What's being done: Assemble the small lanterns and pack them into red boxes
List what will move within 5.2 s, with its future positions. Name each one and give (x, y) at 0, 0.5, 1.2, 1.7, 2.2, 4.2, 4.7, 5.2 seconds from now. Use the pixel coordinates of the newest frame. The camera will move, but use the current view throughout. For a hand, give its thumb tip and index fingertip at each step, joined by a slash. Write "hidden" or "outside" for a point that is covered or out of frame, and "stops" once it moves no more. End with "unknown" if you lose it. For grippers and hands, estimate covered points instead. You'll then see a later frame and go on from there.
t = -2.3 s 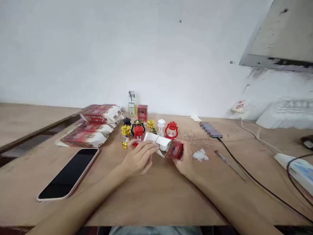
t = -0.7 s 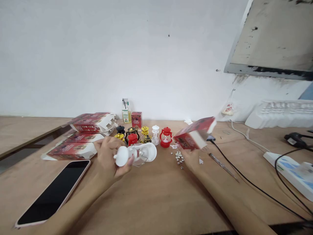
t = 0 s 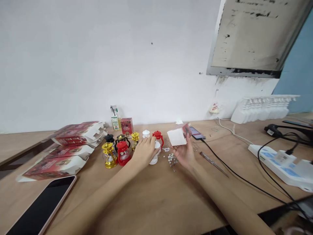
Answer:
red cardboard box: (181, 136) (176, 135) (181, 138) (182, 137) (177, 134) hidden hidden (69, 142)
left hand: (157, 147)/(155, 143) (163, 148)/(163, 134) (158, 151)/(161, 134) (163, 148)/(171, 137) (160, 152)/(170, 143) unknown
right hand: (187, 133)/(178, 133) (172, 144)/(174, 137) (172, 149)/(167, 141) unknown

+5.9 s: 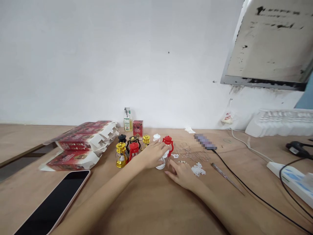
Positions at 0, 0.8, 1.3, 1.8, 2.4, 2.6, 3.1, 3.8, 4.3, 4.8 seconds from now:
white lantern: (161, 159) (171, 165) (167, 168) (162, 176) (162, 174) (163, 176) (163, 176) (164, 173) (163, 169) (166, 177)
thin wire lantern handle: hidden hidden (170, 176) (165, 163) (177, 172) (177, 172) (194, 142) hidden hidden hidden
left hand: (162, 161)/(169, 150) (172, 170)/(173, 156) (172, 171)/(166, 165) (169, 183)/(162, 178) (169, 180)/(164, 175) (170, 182)/(165, 176) (170, 181)/(164, 175) (170, 186)/(163, 167) (170, 181)/(162, 166) (167, 185)/(166, 163)
right hand: (168, 170)/(169, 169) (176, 170)/(178, 178) (173, 178)/(172, 184) (174, 160)/(165, 162) (176, 158)/(174, 164) (175, 158)/(173, 164) (196, 135)/(194, 141) (191, 143)/(191, 143) (167, 159)/(165, 157) (168, 160)/(165, 165)

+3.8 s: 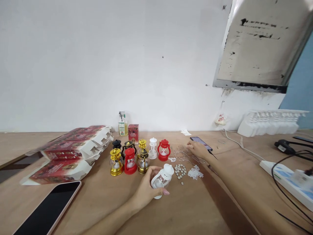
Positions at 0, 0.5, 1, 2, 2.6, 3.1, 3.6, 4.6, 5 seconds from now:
left hand: (169, 193)/(160, 173) (168, 187)/(159, 172) (165, 191)/(163, 168) (164, 191)/(161, 174) (165, 188)/(163, 173) (165, 188)/(162, 176) (165, 189)/(164, 176) (167, 195)/(165, 177) (167, 194)/(165, 178)
right hand: (187, 146)/(188, 146) (164, 164)/(162, 162) (166, 164)/(162, 170) (165, 181)/(167, 183) (178, 155)/(179, 157) (175, 157)/(174, 158) (169, 172)/(166, 177) (167, 176)/(168, 180) (169, 178)/(170, 179)

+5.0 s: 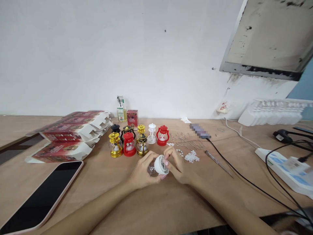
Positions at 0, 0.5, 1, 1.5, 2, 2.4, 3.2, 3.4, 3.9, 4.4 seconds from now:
right hand: (166, 160)/(167, 161) (175, 143)/(173, 143) (180, 145)/(182, 148) (164, 161)/(164, 163) (163, 166)/(165, 166) (163, 165)/(166, 166) (163, 164)/(162, 162) (162, 165)/(163, 163) (169, 150)/(170, 153) (173, 148)/(173, 152)

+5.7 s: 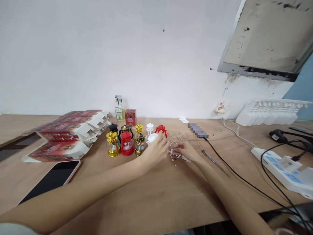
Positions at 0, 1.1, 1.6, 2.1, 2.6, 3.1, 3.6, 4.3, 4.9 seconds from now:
red cardboard box: (131, 117) (131, 117) (131, 117) (127, 119) (168, 123) (152, 154) (147, 156) (144, 154) (141, 153)
left hand: (163, 151)/(169, 153) (156, 177)/(163, 173) (161, 181)/(166, 175) (162, 181)/(167, 174) (159, 170)/(158, 156) (148, 155)/(141, 146) (139, 155)/(136, 148) (138, 154)/(134, 144) (133, 147)/(133, 146)
right hand: (171, 151)/(172, 150) (173, 138)/(177, 131) (128, 118)/(129, 109) (123, 122)/(125, 111) (185, 120)/(181, 113) (171, 146)/(163, 136) (170, 150)/(164, 138) (160, 161)/(159, 145) (170, 160)/(168, 149)

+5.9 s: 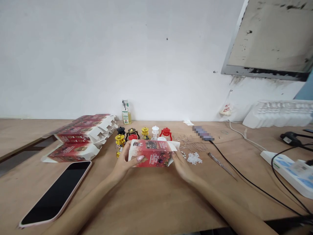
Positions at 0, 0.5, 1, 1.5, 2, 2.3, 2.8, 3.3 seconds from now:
red cardboard box: (151, 153) (151, 154) (134, 140) (134, 147) (135, 155) (139, 148) (140, 149) (130, 142)
black lantern: hidden hidden (177, 139) (172, 159) (165, 157) stops
left hand: (143, 155)/(139, 144) (146, 161)/(139, 145) (125, 143)/(119, 131) (132, 158)/(102, 129) (135, 177)/(126, 162) (142, 167)/(147, 160) (142, 164)/(150, 154) (144, 164)/(154, 163)
right hand: (170, 151)/(163, 145) (167, 152)/(161, 148) (192, 134)/(188, 137) (179, 144)/(178, 150) (176, 151)/(175, 151) (164, 173)/(159, 165) (158, 176)/(157, 174) (163, 163)/(150, 165)

